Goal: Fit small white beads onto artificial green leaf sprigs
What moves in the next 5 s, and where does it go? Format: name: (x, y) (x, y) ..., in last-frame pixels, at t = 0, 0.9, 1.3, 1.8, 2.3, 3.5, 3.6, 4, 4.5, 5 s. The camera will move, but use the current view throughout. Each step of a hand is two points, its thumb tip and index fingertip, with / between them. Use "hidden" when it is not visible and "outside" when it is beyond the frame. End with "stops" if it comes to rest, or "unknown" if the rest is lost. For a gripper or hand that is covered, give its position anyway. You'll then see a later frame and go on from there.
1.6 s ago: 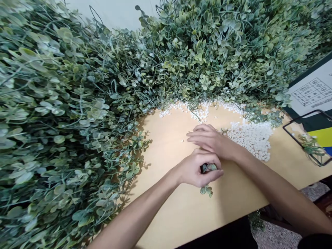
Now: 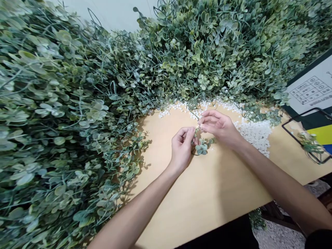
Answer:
green leaf sprig: (201, 145) (200, 145) (200, 144) (199, 145) (198, 144) (191, 134) (190, 134) (193, 135) stops
small white bead: (199, 126) (197, 128) (198, 128) (197, 129) (196, 130) (184, 124) (183, 124) (189, 127) (188, 124) (186, 125)
small white bead: hidden hidden hidden hidden hidden hidden hidden hidden (204, 119) (199, 125)
left hand: (195, 129)/(195, 137) (194, 129)/(194, 136) (195, 129)/(195, 135) (195, 129)/(195, 133) (195, 130)/(195, 135) (198, 133)/(187, 129) (199, 133)/(186, 132) (199, 132)/(191, 134) (197, 131)/(191, 130) (195, 130)/(193, 130)
right hand: (202, 129)/(202, 117) (201, 131)/(203, 119) (201, 132)/(203, 120) (199, 133)/(202, 122) (198, 134)/(201, 126) (209, 124)/(201, 118) (208, 123)/(201, 118) (209, 125)/(199, 120) (206, 121)/(205, 115) (201, 127)/(203, 119)

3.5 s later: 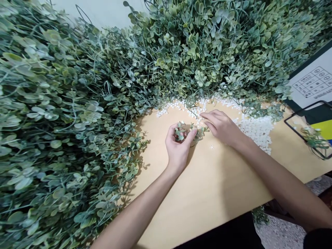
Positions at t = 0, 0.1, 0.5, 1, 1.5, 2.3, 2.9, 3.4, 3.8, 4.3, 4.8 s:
green leaf sprig: (189, 132) (189, 133) (191, 133) (192, 135) (191, 135) (191, 135) (190, 133) (190, 135) (190, 135) (190, 135) (181, 131)
small white bead: hidden hidden hidden (203, 116) (197, 123) (197, 125) (196, 126) (196, 127) (195, 128) (194, 129) hidden
left hand: (196, 131)/(185, 128) (197, 132)/(184, 130) (197, 131)/(189, 133) (195, 129)/(189, 128) (193, 129)/(192, 129) (193, 128)/(191, 129) (194, 130)/(187, 127) (195, 130)/(187, 129) (196, 132)/(188, 132) (194, 132)/(187, 132) (187, 126)/(181, 123)
right hand: (207, 121)/(200, 116) (207, 121)/(199, 116) (208, 122)/(197, 118) (205, 119)/(203, 112) (199, 125)/(201, 117) (198, 127)/(199, 119) (197, 130)/(201, 120) (197, 131)/(202, 121) (197, 131)/(203, 122) (196, 133)/(203, 124) (207, 114)/(210, 110)

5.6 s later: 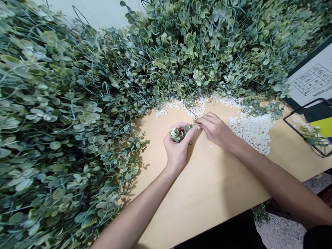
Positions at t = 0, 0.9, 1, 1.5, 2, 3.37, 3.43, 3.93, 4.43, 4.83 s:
green leaf sprig: (180, 133) (180, 135) (179, 134) (179, 135) (180, 135) (180, 135) (180, 134) (205, 142) hidden hidden
left hand: (195, 130)/(187, 126) (191, 127)/(190, 128) (192, 127)/(189, 129) (193, 127)/(189, 131) (193, 128)/(191, 126) (191, 128)/(191, 127) (190, 127)/(189, 125) (184, 125)/(187, 120) (186, 125)/(186, 122) (175, 124)/(175, 126)
right hand: (202, 125)/(194, 125) (197, 125)/(200, 118) (197, 126)/(200, 119) (196, 127)/(200, 121) (196, 129)/(201, 118) (194, 133)/(198, 123) (195, 132)/(199, 122) (234, 142)/(240, 119) (200, 145)/(202, 147) (146, 108)/(142, 103)

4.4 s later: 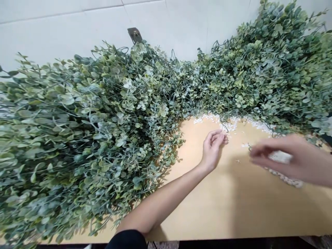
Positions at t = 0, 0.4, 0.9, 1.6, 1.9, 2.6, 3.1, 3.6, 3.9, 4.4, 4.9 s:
green leaf sprig: hidden hidden (209, 120) (221, 136) (229, 142) (231, 146) (232, 147) (229, 149) stops
left hand: (223, 134)/(221, 132) (214, 131)/(212, 133) (211, 128)/(212, 128) (228, 138)/(217, 133) (231, 140)/(219, 140) (226, 137)/(223, 136) (228, 138)/(226, 138) (228, 138)/(225, 141) stops
right hand: (238, 152)/(240, 154) (191, 114)/(189, 110) (219, 121)/(222, 116) (239, 133)/(235, 132) (240, 132)/(236, 131) (235, 138)/(236, 132) (234, 138)/(235, 134) (232, 139)/(234, 134) (232, 140)/(234, 135) stops

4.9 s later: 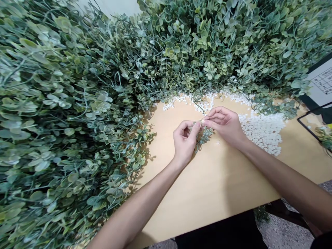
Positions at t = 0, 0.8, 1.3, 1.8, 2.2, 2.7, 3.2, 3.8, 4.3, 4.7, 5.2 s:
green leaf sprig: (203, 136) (204, 137) (205, 130) (203, 131) (197, 127) (197, 127) (197, 130) (200, 127) (200, 126) (202, 128) (203, 129)
left hand: (200, 123)/(198, 128) (202, 124)/(201, 128) (199, 122)/(199, 124) (195, 118)/(192, 120) (207, 126)/(195, 116) (207, 127)/(199, 126) (207, 126)/(201, 125) (210, 130)/(203, 119) (208, 128)/(199, 123) (207, 125)/(204, 124) (201, 123)/(198, 123)
right hand: (203, 125)/(209, 118) (203, 129)/(210, 123) (214, 112)/(215, 109) (214, 113)/(206, 108) (212, 114)/(204, 107) (209, 115)/(203, 112) (209, 113)/(211, 106) (211, 113)/(214, 106) (211, 115)/(213, 106) stops

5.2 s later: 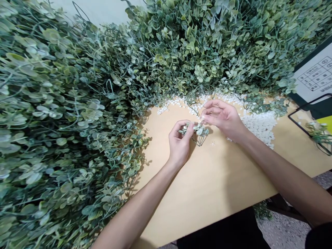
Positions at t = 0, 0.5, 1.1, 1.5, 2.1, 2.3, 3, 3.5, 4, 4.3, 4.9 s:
small white bead: (202, 118) (200, 121) (200, 120) (200, 121) (199, 122) (198, 123) (198, 124) (198, 125) stops
left hand: (194, 126)/(192, 125) (194, 124)/(185, 126) (202, 129)/(194, 124) (196, 125)/(194, 124) (196, 125)/(195, 132) (196, 126)/(195, 133) (196, 126)/(196, 134) (197, 127)/(196, 134) stops
right hand: (204, 120)/(205, 109) (204, 124)/(201, 114) (203, 120)/(203, 112) (203, 121)/(204, 112) (202, 124)/(204, 116) (201, 126)/(203, 117) (200, 126)/(203, 117) (200, 127)/(203, 117) (200, 129)/(203, 118) (201, 128)/(203, 117) (201, 131)/(203, 119)

